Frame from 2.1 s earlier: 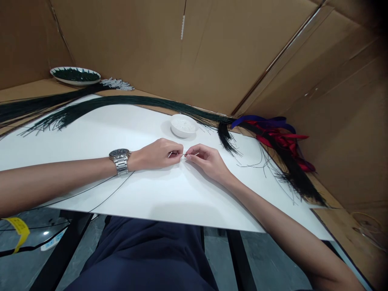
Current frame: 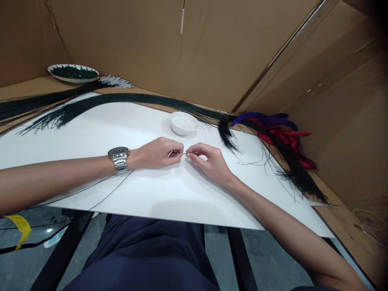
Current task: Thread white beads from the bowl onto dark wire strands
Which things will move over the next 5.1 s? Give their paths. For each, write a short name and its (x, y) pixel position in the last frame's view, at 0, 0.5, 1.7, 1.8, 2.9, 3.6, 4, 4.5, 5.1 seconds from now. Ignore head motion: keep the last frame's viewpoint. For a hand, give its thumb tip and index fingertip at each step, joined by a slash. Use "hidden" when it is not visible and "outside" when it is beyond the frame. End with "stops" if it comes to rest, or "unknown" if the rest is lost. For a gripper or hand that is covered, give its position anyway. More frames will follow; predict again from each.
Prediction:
right hand: (188, 154)/(186, 154) (186, 157)/(184, 157) (189, 156)/(186, 153) (191, 150)/(187, 144) (203, 154)/(196, 156) (194, 155)/(193, 153) (194, 156)/(192, 155) stops

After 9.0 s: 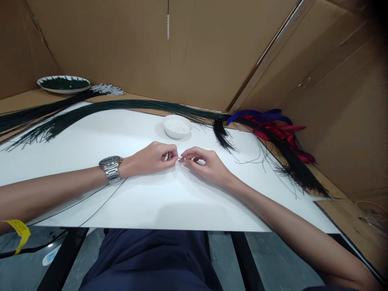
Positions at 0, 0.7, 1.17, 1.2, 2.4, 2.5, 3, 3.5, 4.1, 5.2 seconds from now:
left hand: (174, 160)/(175, 162) (173, 161)/(174, 163) (174, 160)/(175, 163) (175, 160)/(175, 163) (173, 162)/(173, 164) (173, 162)/(173, 164) (173, 162)/(173, 166) (172, 165)/(170, 168) (176, 164)/(179, 164) (172, 162)/(173, 164)
right hand: (186, 162)/(181, 158) (185, 162)/(179, 156) (185, 160)/(179, 157) (185, 160)/(179, 157) (186, 160)/(179, 157) (185, 160)/(179, 157) (184, 161)/(181, 161) (184, 162)/(182, 164) (185, 164)/(182, 168) (176, 126)/(173, 127)

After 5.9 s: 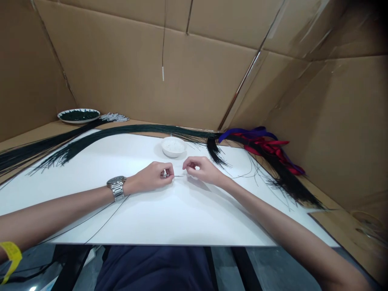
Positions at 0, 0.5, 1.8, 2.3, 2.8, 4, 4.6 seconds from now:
right hand: (189, 169)/(184, 170) (184, 173)/(181, 172) (183, 174)/(182, 170) (183, 175)/(181, 170) (183, 175)/(182, 171) (183, 176)/(181, 172) (185, 173)/(184, 173)

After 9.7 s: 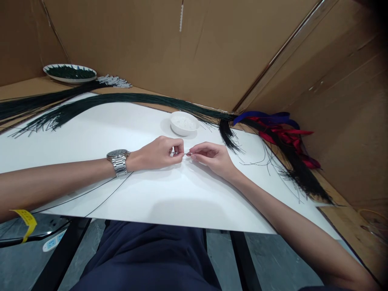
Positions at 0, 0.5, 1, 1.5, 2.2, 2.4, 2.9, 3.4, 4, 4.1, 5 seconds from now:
right hand: (192, 157)/(191, 152) (191, 157)/(190, 152) (190, 156)/(189, 152) (188, 156)/(186, 153) (189, 157)/(188, 157) (189, 157)/(188, 157) (190, 157)/(188, 157) (189, 157)/(188, 158) (190, 157)/(189, 158) (189, 157)/(189, 158) (193, 158)/(189, 162)

